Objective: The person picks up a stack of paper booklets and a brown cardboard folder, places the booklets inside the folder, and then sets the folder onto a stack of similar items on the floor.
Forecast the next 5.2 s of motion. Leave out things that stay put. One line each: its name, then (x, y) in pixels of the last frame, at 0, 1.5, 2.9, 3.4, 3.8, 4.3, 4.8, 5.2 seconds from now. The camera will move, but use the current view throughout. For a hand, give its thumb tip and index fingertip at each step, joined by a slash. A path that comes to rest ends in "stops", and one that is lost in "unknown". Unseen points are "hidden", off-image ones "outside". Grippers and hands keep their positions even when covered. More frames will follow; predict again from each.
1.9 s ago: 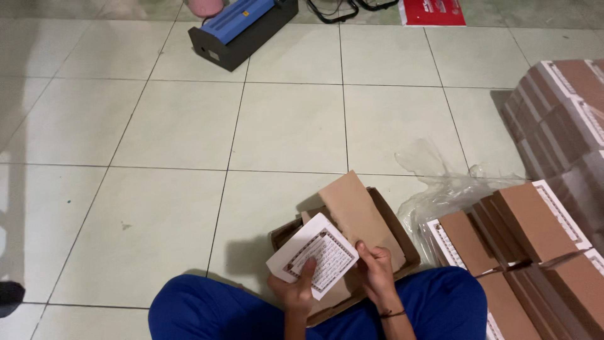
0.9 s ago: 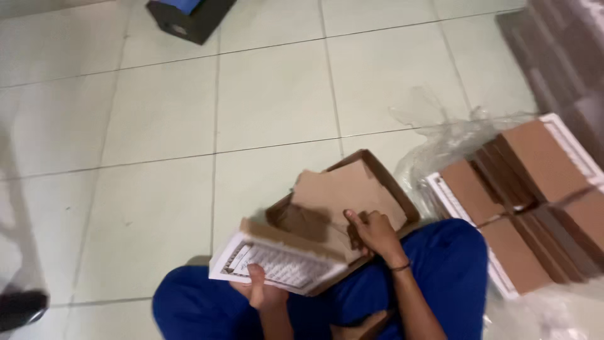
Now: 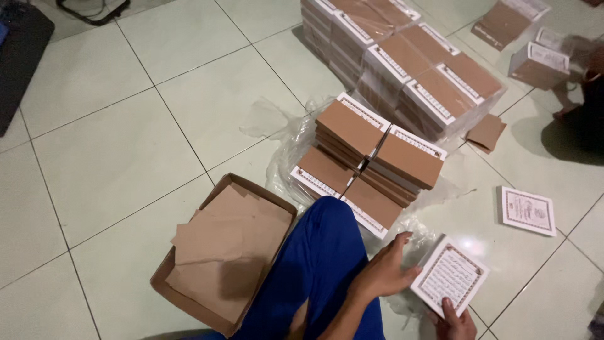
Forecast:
white booklet with ornate border: (412, 158) (178, 246) (203, 244) (213, 240) (221, 243) (216, 247) (214, 245) (212, 250)
brown paper wrapper: (409, 162) (165, 254) (214, 231) (249, 220) (256, 224) (253, 232) (248, 232) (256, 231)
left hand: (419, 276)/(411, 239) (143, 271)/(148, 273) (175, 254)/(180, 258) (181, 265)/(173, 253) (195, 258)/(177, 252) (189, 258)/(179, 256) (184, 260)/(178, 264) (181, 261)/(174, 267)
right hand: (446, 302)/(448, 294) (162, 313)/(137, 278) (198, 264)/(195, 238) (219, 232)/(222, 233) (209, 235)/(221, 230) (213, 235)/(226, 239) (201, 234)/(213, 238) (213, 228)/(219, 225)

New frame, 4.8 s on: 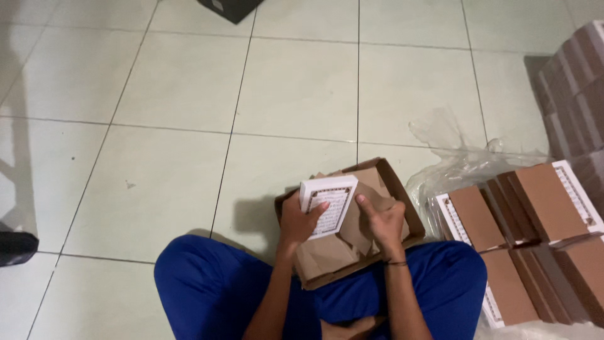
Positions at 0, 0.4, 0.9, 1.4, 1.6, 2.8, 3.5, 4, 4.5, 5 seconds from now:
white booklet with ornate border: (327, 206) (324, 208) (302, 201) (317, 203) (321, 205) (324, 212) (312, 209) (305, 203) stops
brown paper wrapper: (364, 217) (366, 219) (337, 192) (358, 184) (365, 178) (374, 210) (363, 199) (349, 179) (358, 175) (355, 169)
left hand: (330, 209)/(320, 207) (328, 208)/(317, 207) (304, 194)/(293, 195) (320, 198)/(306, 197) (321, 205)/(310, 202) (328, 213)/(317, 208) (312, 209)/(303, 208) (310, 201)/(297, 198) stops
right hand: (356, 199)/(363, 208) (362, 199)/(366, 199) (342, 209)/(344, 209) (350, 202)/(353, 203) (359, 197)/(364, 198) (367, 201)/(367, 197) (366, 197)/(365, 201) (336, 204)/(339, 205) (353, 201)/(354, 217) (351, 206)/(357, 223)

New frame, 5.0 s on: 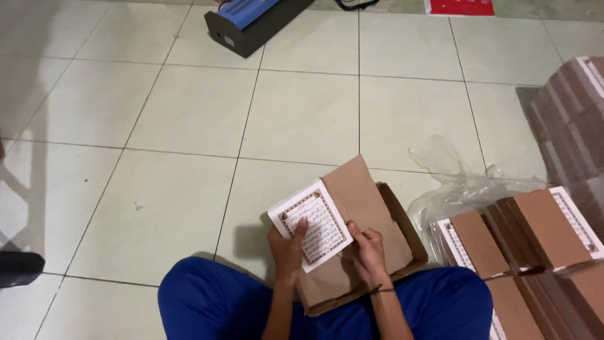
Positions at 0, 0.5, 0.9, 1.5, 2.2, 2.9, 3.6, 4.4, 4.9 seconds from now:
white booklet with ornate border: (311, 225) (317, 230) (326, 234) (338, 239) (353, 237) (323, 218) (331, 230) (339, 234) (331, 232)
brown paper wrapper: (355, 194) (362, 195) (381, 207) (371, 198) (387, 228) (344, 209) (361, 234) (373, 233) (371, 234)
left hand: (307, 225)/(303, 222) (312, 232)/(306, 228) (320, 236)/(315, 227) (337, 255)/(330, 248) (313, 233)/(319, 222) (325, 235)/(318, 232) (334, 233)/(325, 238) (345, 240)/(337, 238) (334, 239)/(327, 237)
right hand: (351, 230)/(358, 246) (360, 228)/(366, 247) (375, 226)/(378, 226) (357, 243)/(354, 231) (377, 246)/(369, 231) (331, 242)/(346, 213) (361, 246)/(366, 220) (370, 228)/(384, 242) (383, 224)/(391, 235)

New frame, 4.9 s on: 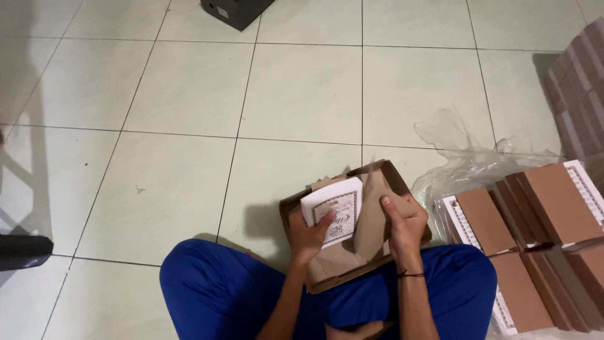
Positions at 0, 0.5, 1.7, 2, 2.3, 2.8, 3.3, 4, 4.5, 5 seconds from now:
white booklet with ornate border: (333, 212) (326, 200) (339, 215) (411, 273) (461, 295) outside outside outside hidden hidden
brown paper wrapper: (374, 213) (367, 198) (386, 201) stops
white booklet with ornate border: (583, 285) (583, 285) (583, 285) (583, 285) (583, 285) (583, 285) (583, 285) outside (351, 188) (326, 201)
brown paper wrapper: (583, 287) (583, 287) (583, 287) (583, 287) (583, 287) (583, 287) (583, 287) outside (340, 198) (325, 197)
left hand: (336, 219)/(329, 217) (328, 214)/(320, 209) (322, 234)/(324, 214) (409, 299)/(420, 307) (408, 276)/(415, 252) (432, 285)/(441, 268) (417, 279)/(426, 263) (417, 261)/(422, 253) (341, 249)/(338, 240) (356, 219)/(310, 186)
right hand: (386, 203)/(395, 214) (354, 210)/(359, 223) (420, 232)/(420, 257) (435, 292)/(423, 266) (479, 333)/(487, 299) outside outside (602, 308)/outside (360, 232)/(351, 202) (350, 222)/(346, 225)

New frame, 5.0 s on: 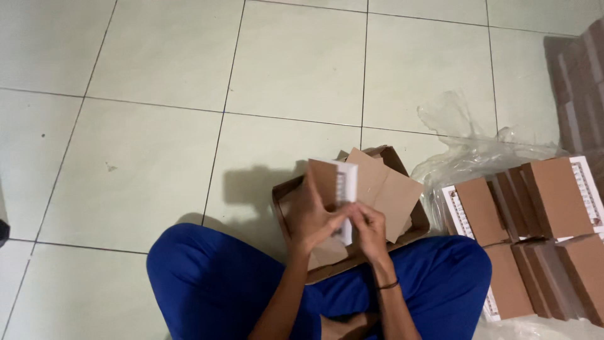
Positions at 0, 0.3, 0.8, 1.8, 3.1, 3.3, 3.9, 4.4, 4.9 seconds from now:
white booklet with ornate border: (335, 198) (325, 208) (325, 209) (324, 212) (319, 204) (315, 202) (325, 215) (318, 218) (301, 218)
brown paper wrapper: (324, 184) (340, 199) (351, 214) (371, 218) (368, 182) (368, 187) (384, 217) (381, 226) (361, 210)
left hand: (360, 213)/(309, 172) (335, 198)/(341, 199) (331, 204)/(323, 203) (330, 211)/(322, 201) (321, 197)/(312, 192) (316, 198)/(308, 191) (331, 212)/(326, 203) (324, 219)/(314, 206) (295, 220)/(290, 205)
right hand: (350, 213)/(345, 215) (321, 227)/(337, 199) (354, 215)/(357, 210) (366, 193)/(369, 196) (360, 202)/(367, 203) (368, 190)/(379, 188) (356, 220)/(372, 201) (369, 211)/(374, 195) (387, 208)/(375, 200)

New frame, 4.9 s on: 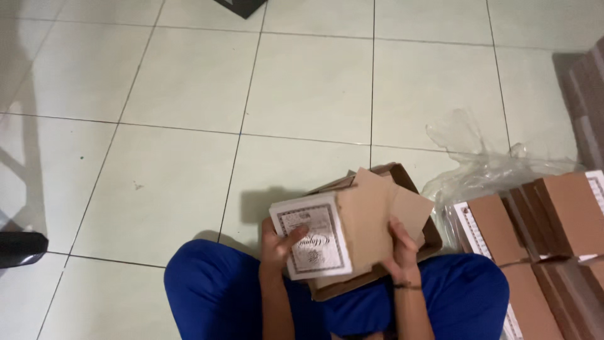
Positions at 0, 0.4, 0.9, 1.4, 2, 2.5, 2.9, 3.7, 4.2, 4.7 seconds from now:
white booklet with ornate border: (311, 235) (324, 222) (326, 221) (324, 223) (325, 227) (344, 244) (335, 255) (342, 245) (367, 219) (337, 224)
brown paper wrapper: (366, 225) (369, 200) (381, 191) (384, 197) (397, 213) (490, 268) (490, 268) (490, 268) hidden hidden
left hand: (305, 237)/(300, 223) (318, 219)/(311, 215) (319, 220)/(311, 214) (318, 221)/(312, 214) (321, 225)/(316, 219) (344, 240)/(336, 227) (336, 252)/(330, 235) (332, 255)/(342, 236) (313, 209)/(318, 199) (335, 216)/(337, 219)
right hand: (396, 225)/(384, 217) (373, 229)/(373, 248) (367, 226)/(367, 236) (366, 226)/(371, 221) (381, 235)/(383, 229) (383, 241)/(409, 197) (371, 258)/(374, 246) (399, 208)/(407, 198) (382, 238)/(376, 217) (338, 241)/(361, 211)

